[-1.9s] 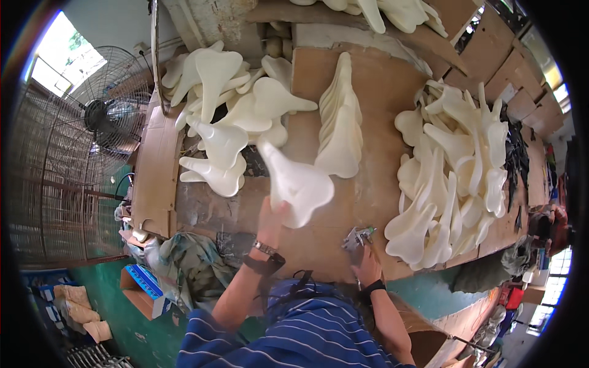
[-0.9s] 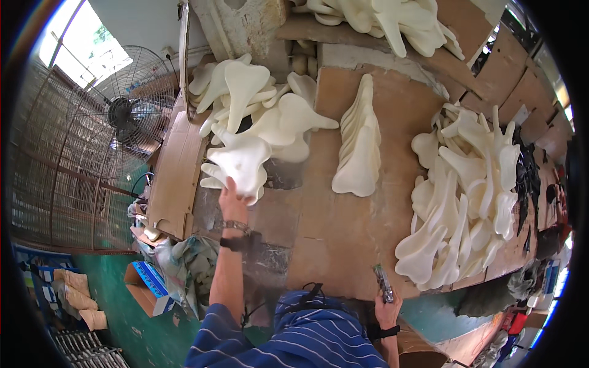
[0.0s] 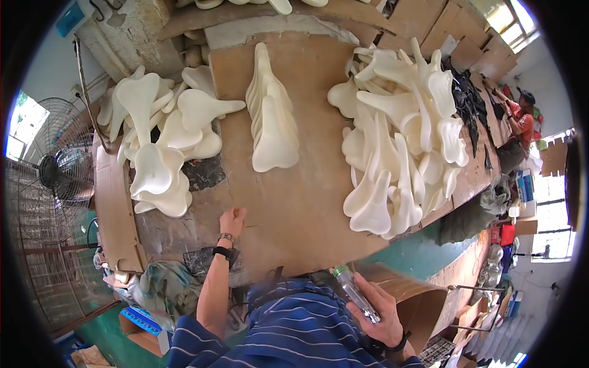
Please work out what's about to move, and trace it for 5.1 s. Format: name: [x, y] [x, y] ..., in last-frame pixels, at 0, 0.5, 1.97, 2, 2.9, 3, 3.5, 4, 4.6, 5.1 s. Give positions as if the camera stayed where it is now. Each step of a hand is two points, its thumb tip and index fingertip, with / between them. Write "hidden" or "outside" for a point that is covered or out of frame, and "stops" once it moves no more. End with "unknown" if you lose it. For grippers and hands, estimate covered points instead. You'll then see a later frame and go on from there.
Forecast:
metal spray gun with green nozzle: [355, 293] [375, 292] [370, 289] [370, 289] [363, 271] [364, 271] [370, 267] [373, 278] [365, 267] [379, 264]
white foam saddle pad: [274, 145] [274, 145] [279, 143] [282, 143] [125, 112] [127, 131] stops
white foam saddle pad: hidden hidden hidden hidden [272, 120] [272, 120] [272, 120] [275, 124] [246, 169] [239, 172]
left hand: [244, 209]/[241, 213] [259, 161]/[249, 153] [260, 165]/[254, 153] [262, 163]/[257, 152] [136, 145]/[132, 145] [139, 148]/[133, 145] [250, 165]/[247, 160] [257, 142]/[251, 136] [229, 192]/[224, 189] [226, 197]/[220, 190]
right hand: [348, 306]/[358, 275] [359, 300]/[378, 268] [356, 298]/[374, 268] [356, 299]/[375, 268] [355, 280]/[364, 253] [355, 280]/[363, 253] [357, 276]/[372, 245] [366, 288]/[377, 259] [357, 277]/[367, 246] [365, 273]/[383, 241]

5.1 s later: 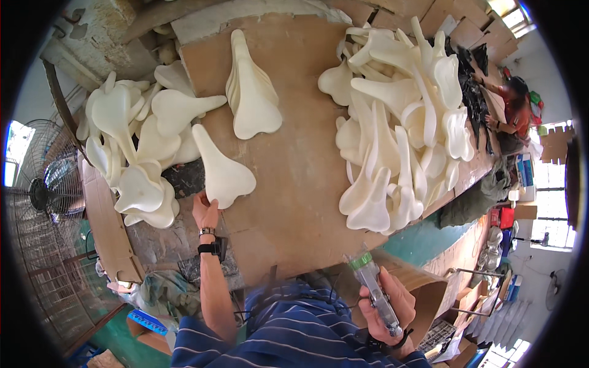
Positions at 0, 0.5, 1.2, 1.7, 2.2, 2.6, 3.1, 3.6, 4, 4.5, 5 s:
metal spray gun with green nozzle: [375, 293] [371, 290] [351, 280] [346, 274] [344, 277] [358, 279] [373, 284] [370, 274] [362, 267] [371, 276] [370, 270]
white foam saddle pad: [225, 176] [240, 135] [100, 159] [100, 159] hidden hidden hidden hidden hidden hidden hidden
pair of white foam saddle pads: [255, 110] [255, 110] [260, 129] [240, 115] [77, 122] [96, 141] stops
white foam saddle pad: hidden hidden hidden hidden [250, 87] [250, 87] [250, 87] [250, 90] [233, 175] [233, 181] [233, 186]
left hand: [215, 200]/[208, 192] [230, 160]/[223, 148] [245, 138]/[246, 126] [240, 144]/[230, 135] [130, 126]/[116, 124] [252, 200]/[250, 194] [231, 150]/[229, 148] [231, 116]/[225, 109] [220, 194]/[216, 188] [222, 199]/[216, 194] [221, 207]/[214, 200]
right hand: [360, 301]/[381, 268] [360, 299]/[373, 270] [347, 287]/[351, 263] [342, 281]/[344, 258] [339, 284]/[343, 259] [349, 287]/[358, 258] [358, 292]/[376, 261] [357, 285]/[372, 253] [352, 277]/[364, 244] [358, 285]/[373, 254] [356, 279]/[369, 248]

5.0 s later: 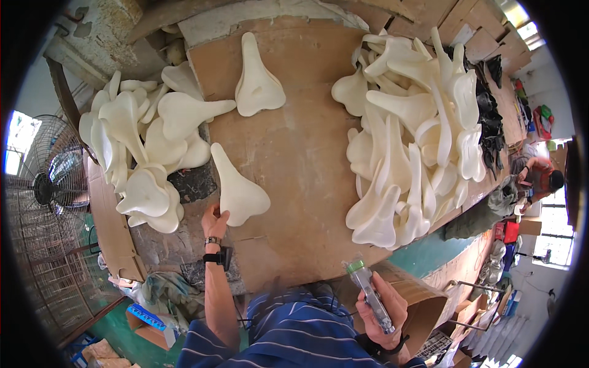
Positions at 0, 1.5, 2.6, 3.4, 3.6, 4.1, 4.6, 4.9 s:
metal spray gun with green nozzle: [371, 295] hidden hidden hidden [317, 229] stops
white foam saddle pad: [239, 194] [221, 214] stops
white foam saddle pad with a dent: [258, 86] [310, 217] [307, 254] [289, 249] [272, 263] [263, 319] [273, 318] [267, 313]
left hand: [226, 212]/[219, 205] [279, 236]/[274, 224] [292, 261]/[285, 227] [273, 249]/[264, 227] [269, 254]/[265, 228] [230, 302]/[245, 259] [244, 301]/[268, 260] [240, 292]/[267, 255]
right hand: [356, 302]/[372, 273] [342, 234]/[344, 208] [350, 278]/[333, 242] [303, 272]/[314, 245] [284, 295]/[293, 261] [293, 339]/[286, 310] [297, 339]/[286, 318] [294, 334]/[282, 315]

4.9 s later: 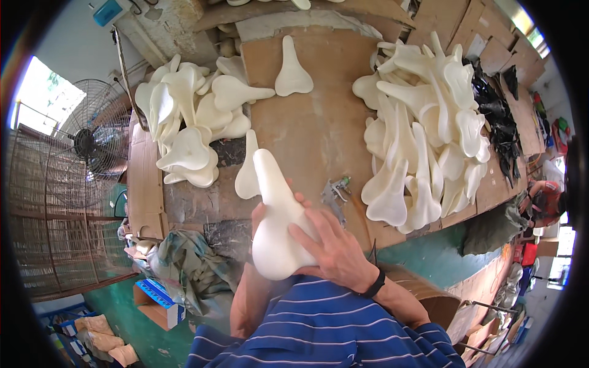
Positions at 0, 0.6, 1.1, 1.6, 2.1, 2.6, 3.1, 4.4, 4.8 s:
white foam saddle pad with a dent: [280, 225] [284, 221] [304, 216] [330, 213] [318, 208] [301, 210] [292, 215] [309, 198] [305, 196]
left hand: [260, 202]/[288, 182] [266, 198]/[293, 180] [282, 191]/[301, 190] [307, 212]/[308, 200] [306, 214]/[299, 192] [287, 226]/[282, 193] [269, 216]/[280, 197] [279, 191]/[300, 186] [269, 187]/[296, 182]
right hand: [300, 268]/[293, 230] [302, 264]/[299, 230] [324, 250]/[321, 220] [361, 225]/[337, 223] [339, 228]/[360, 195] [306, 223]/[323, 203] [300, 226]/[311, 211] [331, 220]/[338, 196] [324, 221]/[333, 196]

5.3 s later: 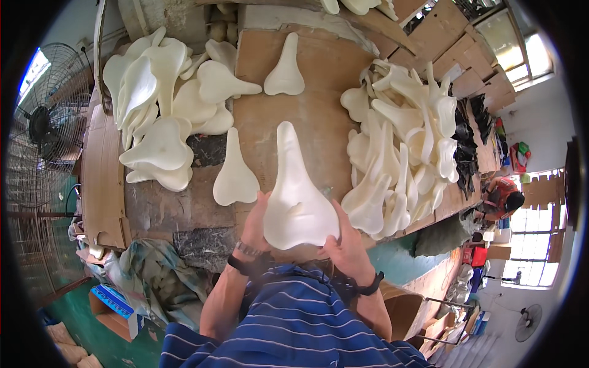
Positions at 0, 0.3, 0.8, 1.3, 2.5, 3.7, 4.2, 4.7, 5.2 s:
white foam saddle pad: [236, 178] [236, 178] [236, 178] [236, 178] [236, 178] [236, 178] [236, 177] [230, 187] [124, 167]
white foam saddle pad with a dent: [298, 202] [298, 200] [298, 200] [268, 195] [160, 212] stops
left hand: [259, 192]/[286, 189] [258, 189]/[286, 187] [263, 189]/[284, 190] [248, 191]/[252, 188] [143, 224]/[145, 226] [236, 236]/[226, 230] [227, 195]/[213, 191] [214, 207]/[208, 199] [124, 194]/[124, 189]
right hand: [329, 238]/[333, 204] [329, 232]/[332, 202] [329, 227]/[331, 202] [316, 234]/[319, 214] [326, 241]/[326, 228] [312, 234]/[321, 234] [317, 225]/[327, 217] stops

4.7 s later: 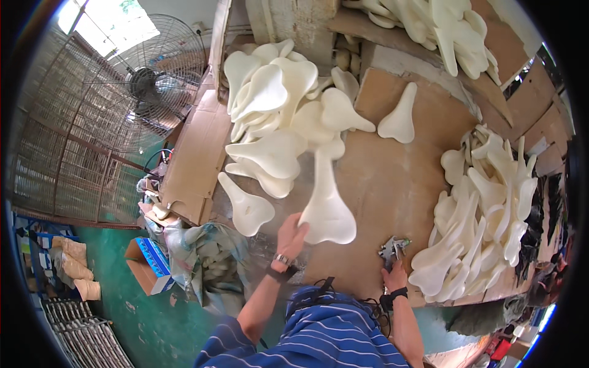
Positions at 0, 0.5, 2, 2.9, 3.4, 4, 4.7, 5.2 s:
metal spray gun with green nozzle: [392, 251] [392, 251] [392, 251] [402, 254] [428, 300] [453, 294] [451, 280] [469, 270]
white foam saddle pad: [327, 213] [227, 157] [215, 143] [225, 132] stops
left hand: [304, 224]/[301, 215] [219, 180]/[219, 175] [205, 163]/[207, 160] [314, 235]/[314, 229] [310, 220]/[314, 228] [308, 222]/[310, 227] [313, 223]/[311, 232] [361, 149]/[359, 144]
right hand: [383, 271]/[395, 265] [384, 270]/[397, 263] [384, 271]/[396, 264] [391, 271]/[400, 266] [417, 313]/[429, 292] [427, 302]/[454, 280] [428, 296]/[450, 270] [444, 288]/[463, 269]

